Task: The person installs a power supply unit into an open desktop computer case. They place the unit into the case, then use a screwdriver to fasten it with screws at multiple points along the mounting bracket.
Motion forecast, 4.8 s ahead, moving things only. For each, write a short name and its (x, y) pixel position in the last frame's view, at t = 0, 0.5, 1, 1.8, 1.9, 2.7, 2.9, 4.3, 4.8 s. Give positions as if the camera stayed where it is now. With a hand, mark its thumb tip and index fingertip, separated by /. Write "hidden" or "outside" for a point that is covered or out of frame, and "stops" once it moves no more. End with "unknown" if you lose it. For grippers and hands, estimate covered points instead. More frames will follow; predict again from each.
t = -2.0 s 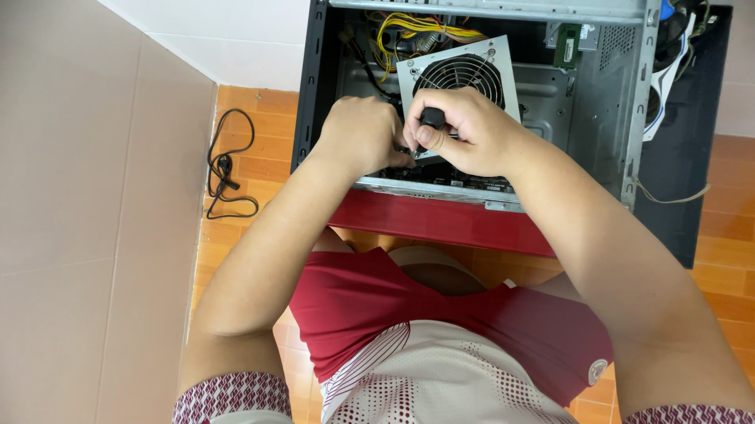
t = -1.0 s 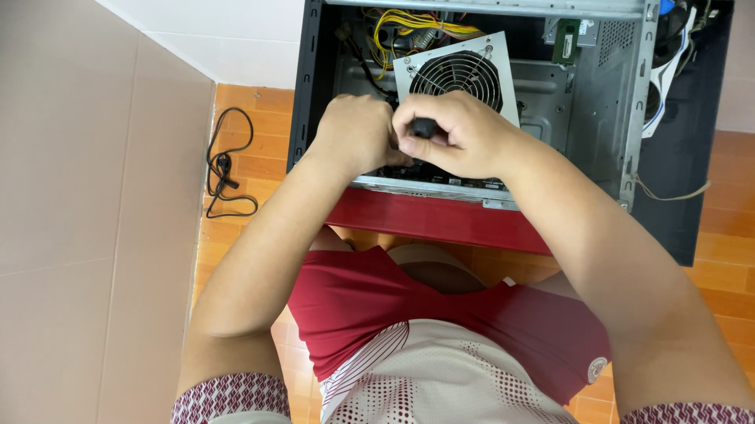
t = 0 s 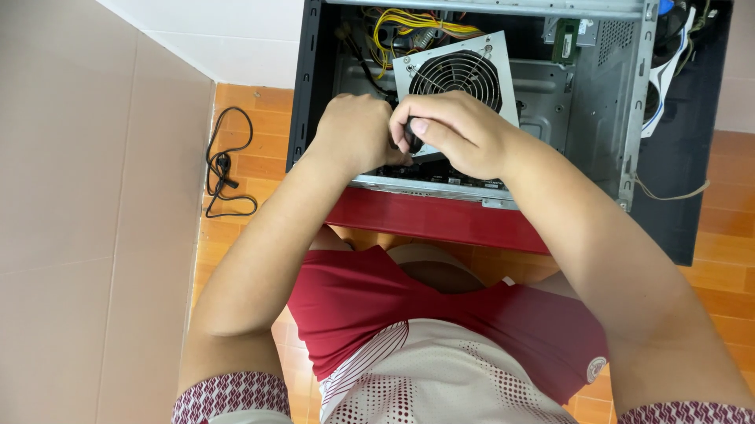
black-handled screwdriver: (413, 134) (407, 135) (424, 131) (405, 132) hidden hidden hidden (445, 82) (492, 66)
left hand: (409, 159)/(386, 144) (404, 155)/(383, 140) (409, 161)/(382, 144) (406, 154)/(386, 138) (405, 148)/(386, 139) (387, 140)/(380, 141) (387, 142)/(380, 144) (411, 164)/(412, 141) (418, 161)/(412, 154)
right hand: (415, 116)/(401, 143) (387, 149)/(383, 137) (387, 120)/(420, 129) (393, 120)/(402, 125) (390, 119)/(401, 129) (386, 164)/(395, 158) (392, 162)/(397, 152) (428, 85)/(433, 75) (497, 2)/(485, 38)

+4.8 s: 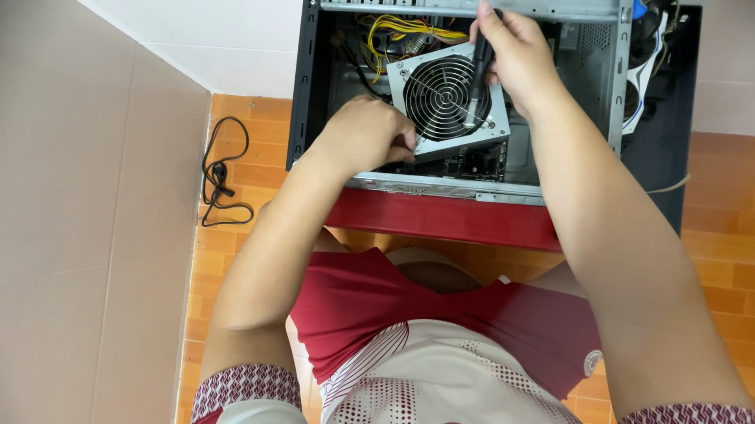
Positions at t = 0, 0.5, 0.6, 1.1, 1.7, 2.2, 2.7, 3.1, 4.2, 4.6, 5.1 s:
black-handled screwdriver: (480, 66) (482, 73) (483, 72) (484, 73) (475, 76) (475, 73) (482, 68) (483, 68) (410, 116) (405, 123) (411, 135)
left hand: (412, 159)/(407, 153) (408, 155)/(406, 152) (408, 156)/(406, 154) (409, 157)/(401, 152) (413, 162)/(396, 154) (409, 170)/(410, 85) (411, 169)/(412, 89) (415, 168)/(412, 84) (411, 169)/(388, 143) (408, 168)/(397, 149) (408, 159)/(412, 101)
right hand: (483, 6)/(473, 40) (475, 13)/(473, 54) (476, 12)/(474, 55) (478, 11)/(473, 55) (466, 20)/(464, 58) (468, 20)/(463, 50) (479, 8)/(479, 39) (483, 6)/(484, 39) (392, 129)/(395, 125) (388, 142)/(391, 128) (378, 157)/(401, 144)

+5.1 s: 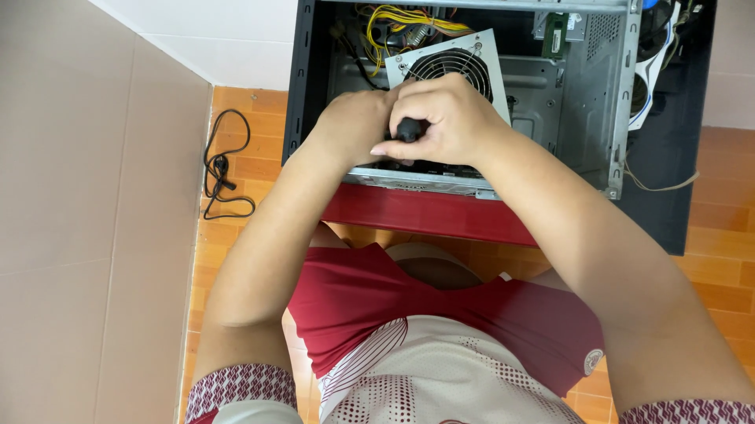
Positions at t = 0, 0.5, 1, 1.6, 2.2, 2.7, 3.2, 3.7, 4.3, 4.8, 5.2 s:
black-handled screwdriver: (409, 130) (403, 135) (406, 123) (408, 120) (401, 126) (409, 107) (443, 61) (443, 84) (434, 100) (433, 107) (430, 106)
left hand: (408, 154)/(412, 94) (397, 140)/(413, 126) (412, 158)/(410, 134) (413, 160)/(407, 136) (415, 158)/(407, 130) (416, 156)/(405, 139) (396, 115)/(392, 110) (393, 105)/(386, 103) (389, 97)/(384, 93) (394, 59)/(390, 55) (395, 57)/(395, 54)
right hand: (375, 153)/(399, 139) (379, 148)/(398, 144) (383, 153)/(391, 129) (402, 119)/(387, 114) (397, 122)/(387, 118) (403, 117)/(399, 107) (413, 95)/(434, 62) (418, 142)/(432, 91) (417, 155)/(417, 97) (410, 157)/(411, 96) (407, 153)/(414, 78)

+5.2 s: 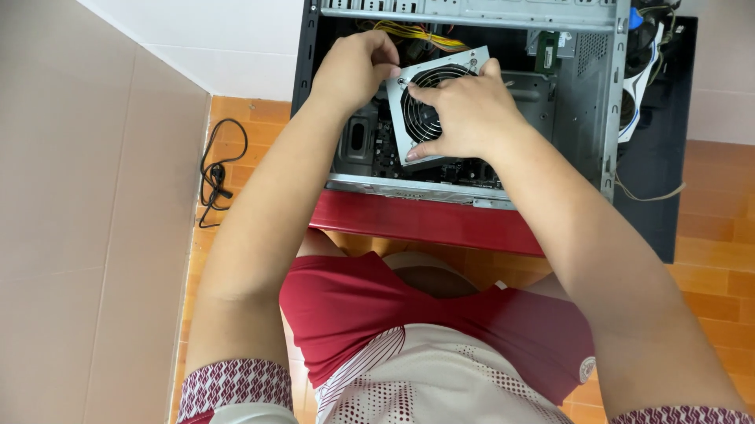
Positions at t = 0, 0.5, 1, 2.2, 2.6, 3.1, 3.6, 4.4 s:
black-handled screwdriver: (428, 117) (428, 112) (428, 112) (432, 113) (460, 74) (487, 52) (505, 40) (568, 71)
left hand: (394, 70)/(394, 67) (402, 86)/(403, 81) (400, 78)/(402, 81) (405, 79)/(404, 73) (405, 80)/(398, 69) (405, 83)/(395, 69) (406, 82)/(394, 73) (419, 96)/(380, 74)
right hand: (406, 162)/(413, 90) (407, 164)/(412, 91) (407, 164)/(413, 91) (409, 165)/(415, 91) (429, 85)/(442, 71) (454, 55)/(465, 55) (471, 40)/(484, 45) (540, 51)/(546, 54)

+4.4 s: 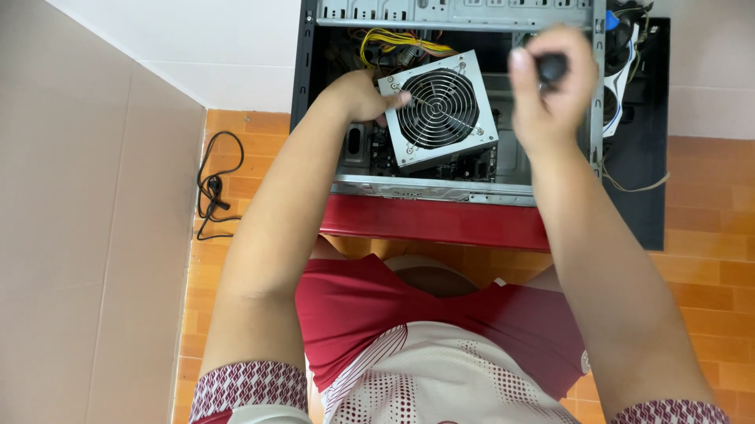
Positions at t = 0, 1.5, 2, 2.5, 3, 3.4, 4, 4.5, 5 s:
black-handled screwdriver: (550, 67) (645, 264) (646, 252) (653, 224) (636, 220) (609, 228) (592, 228) (590, 225) (694, 186)
silver power supply unit with fan grille: (438, 111) (452, 100) (453, 94) stops
left hand: (412, 99)/(373, 80) (427, 166)/(424, 79) (429, 159)/(427, 94) (437, 157)/(430, 93) (433, 149)/(430, 93) (434, 151)/(431, 92) (434, 150)/(432, 91) (431, 151)/(430, 93) (426, 158)/(430, 90)
right hand: (522, 50)/(529, 53) (631, 239)/(632, 247) (634, 227)/(635, 237) (635, 200)/(640, 204) (618, 210)/(621, 206) (590, 224)/(591, 223) (569, 224)/(577, 228) (575, 224)/(578, 227) (648, 164)/(656, 165)

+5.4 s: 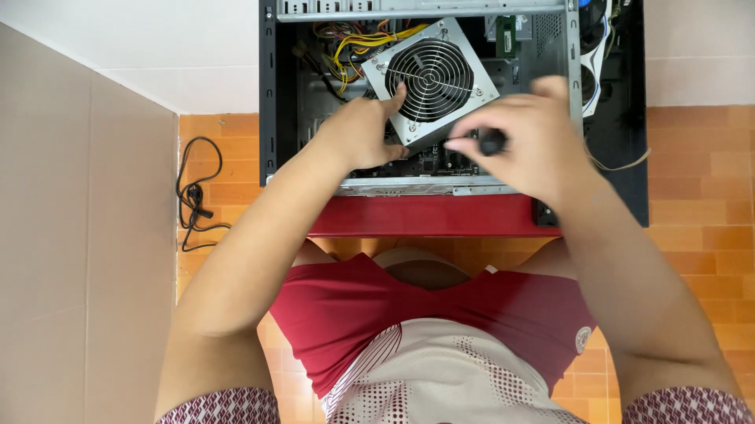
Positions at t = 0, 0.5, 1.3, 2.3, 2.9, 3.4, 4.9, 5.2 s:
black-handled screwdriver: (490, 141) (426, 126) (424, 124) (458, 77) (430, 122) (428, 114) (421, 110) (423, 105)
right hand: (447, 149)/(457, 140) (405, 147)/(412, 142) (403, 148)/(410, 141) (442, 79)/(433, 82) (409, 136)/(410, 133) (406, 131)/(408, 125) (425, 108)/(407, 91) (414, 97)/(418, 91)

